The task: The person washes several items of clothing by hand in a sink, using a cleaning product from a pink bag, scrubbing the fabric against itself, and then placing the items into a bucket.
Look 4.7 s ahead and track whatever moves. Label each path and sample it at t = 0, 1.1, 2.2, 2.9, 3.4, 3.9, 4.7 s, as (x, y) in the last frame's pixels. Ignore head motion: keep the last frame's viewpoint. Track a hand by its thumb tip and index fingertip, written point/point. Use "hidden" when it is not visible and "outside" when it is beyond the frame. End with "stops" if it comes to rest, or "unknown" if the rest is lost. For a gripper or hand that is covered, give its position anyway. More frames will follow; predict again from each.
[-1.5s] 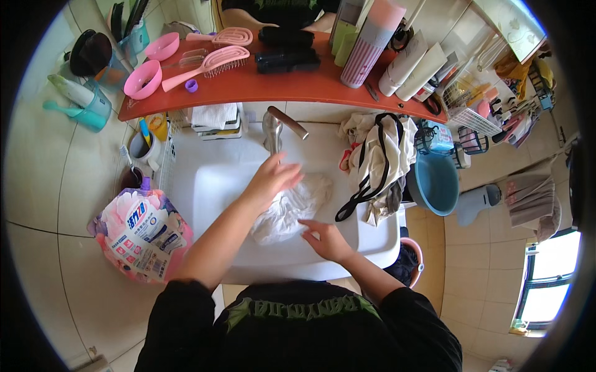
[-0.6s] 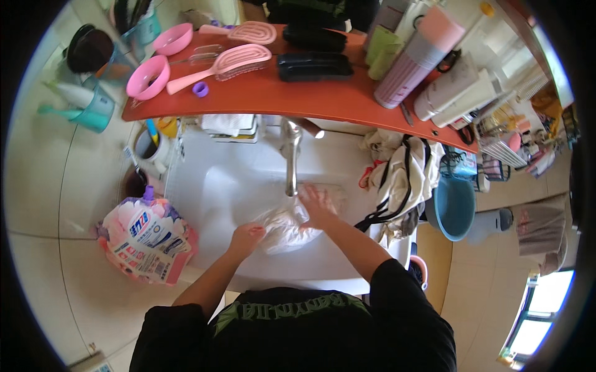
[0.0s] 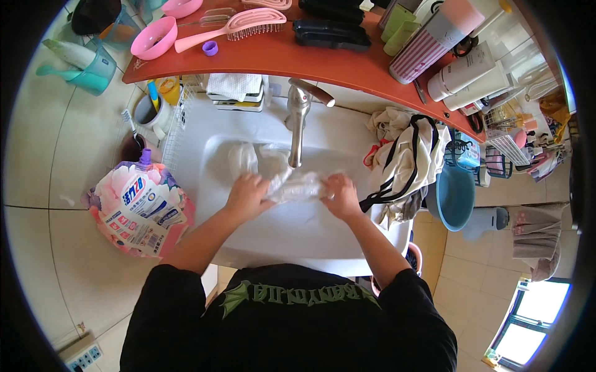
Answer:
white garment: (282, 181) (303, 185) (310, 186) (300, 189) (288, 189) (287, 185) (294, 196)
left hand: (268, 203)/(262, 193) (274, 197)/(267, 178) (295, 223)/(295, 204) (278, 178)/(273, 181) (278, 197)/(277, 178) (276, 184)/(268, 160) (280, 176)/(273, 182)
right hand: (320, 200)/(324, 186) (325, 196)/(331, 190) (325, 202)/(316, 210) (329, 185)/(324, 188) (298, 195)/(305, 178) (315, 176)/(318, 167) (316, 177)/(310, 180)

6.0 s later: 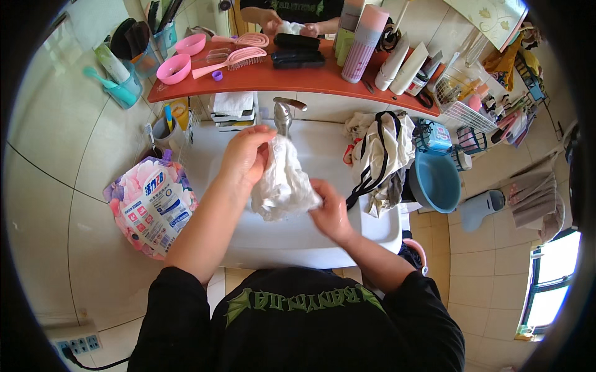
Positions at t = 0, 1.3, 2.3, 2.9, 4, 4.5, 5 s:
white garment: (282, 184) (300, 190) (295, 180) (292, 189) (300, 144) (289, 165) (292, 214)
left hand: (269, 135)/(263, 130) (256, 188)/(252, 181) (229, 159)/(229, 148) (256, 149)/(257, 142) (303, 166)/(298, 149) (219, 139)/(227, 129) (251, 207)/(253, 206)
right hand: (305, 204)/(308, 183) (337, 159)/(334, 156) (349, 153)/(347, 159) (330, 149)/(324, 157) (299, 146)/(296, 131) (350, 149)/(351, 143) (332, 203)/(340, 195)

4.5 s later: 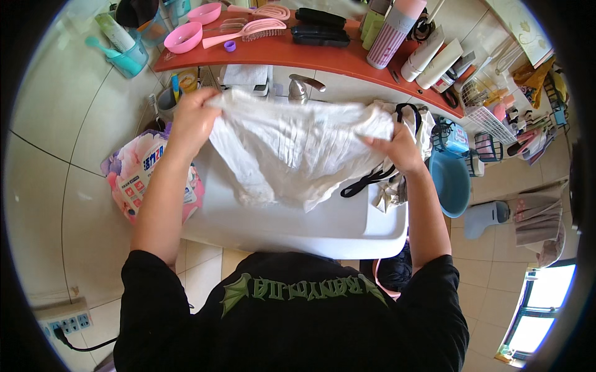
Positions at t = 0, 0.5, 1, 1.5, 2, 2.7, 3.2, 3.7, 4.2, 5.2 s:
white garment: (296, 149) (294, 197) (285, 186) (293, 184) (288, 183) (294, 172) (289, 175) (291, 181) stops
left hand: (222, 115)/(232, 104) (252, 187)/(255, 185) (274, 202)/(275, 183) (285, 184)/(283, 176) (257, 169)/(263, 172) (233, 152)/(244, 149) (260, 157)/(264, 162) (309, 173)/(303, 172) (323, 195)/(315, 196) (286, 175)/(283, 169)
right hand: (364, 138)/(365, 132) (337, 191)/(347, 182) (292, 201)/(286, 182) (296, 188)/(296, 175) (333, 173)/(325, 171) (357, 156)/(353, 161) (325, 171)/(320, 177) (301, 174)/(289, 172) (310, 182)/(298, 175) (295, 192)/(302, 173)

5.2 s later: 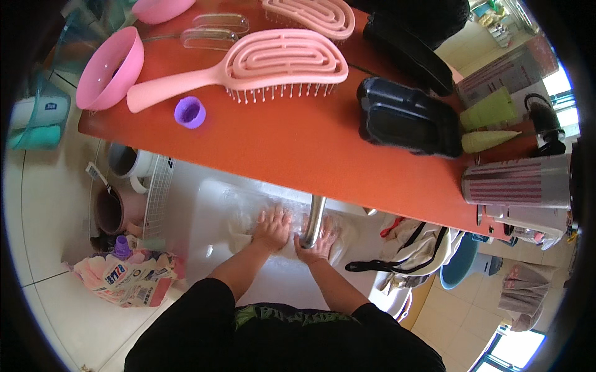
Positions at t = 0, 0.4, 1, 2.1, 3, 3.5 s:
white garment: (293, 232) (290, 232) (326, 262) (292, 232) (298, 230) (311, 251)
left hand: (288, 222)/(285, 213) (272, 229)/(275, 204) (348, 303)/(351, 285) (293, 249)/(287, 223) (285, 227)/(267, 204) (290, 268)/(291, 263)
right hand: (295, 240)/(306, 219) (314, 234)/(317, 217) (330, 236)/(311, 227) (302, 244)/(313, 229) (330, 243)/(342, 233) (314, 249)/(331, 229)

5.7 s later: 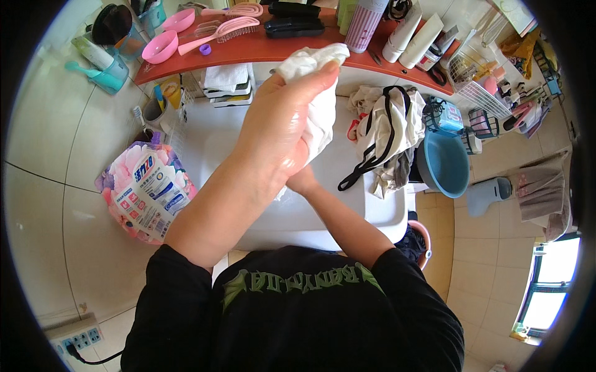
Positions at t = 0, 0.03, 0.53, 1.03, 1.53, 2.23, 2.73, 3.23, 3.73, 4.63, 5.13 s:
white garment: (315, 107) (305, 106) (301, 161) (299, 175) (297, 190) (298, 191) (297, 193) (297, 195) (298, 194) (306, 191) (310, 189)
left hand: (319, 65)/(321, 55) (310, 63)/(314, 52) (253, 161)/(269, 168) (266, 158)/(286, 153) (266, 180)/(283, 175) (272, 171)/(276, 171) (270, 176)/(275, 177) (272, 177)/(277, 175) (281, 178)/(284, 177) (288, 170)/(293, 172) (307, 205)/(298, 198)
right hand: (277, 165)/(293, 137) (280, 153)/(296, 135) (328, 149)/(321, 138) (331, 185)/(325, 147) (329, 176)/(312, 172) (331, 166)/(305, 172) (327, 168)/(306, 175) (327, 168)/(302, 177) (317, 167)/(298, 172) (334, 164)/(306, 166) (298, 157)/(290, 166)

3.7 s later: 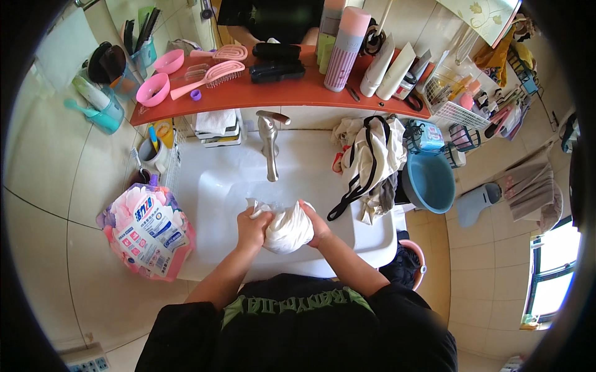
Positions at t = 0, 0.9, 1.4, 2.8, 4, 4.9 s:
white garment: (286, 228) (293, 225) (297, 223) hidden (429, 253) (442, 242)
left hand: (268, 214)/(270, 213) (274, 207)/(279, 208) (295, 238)/(286, 232) (311, 236)/(309, 233) (285, 219)/(289, 222) (298, 229)/(299, 233)
right hand: (301, 201)/(284, 207) (317, 196)/(291, 201) (282, 193)/(276, 202) (273, 211)/(274, 207) (445, 259)/(442, 251) (455, 246)/(449, 237)

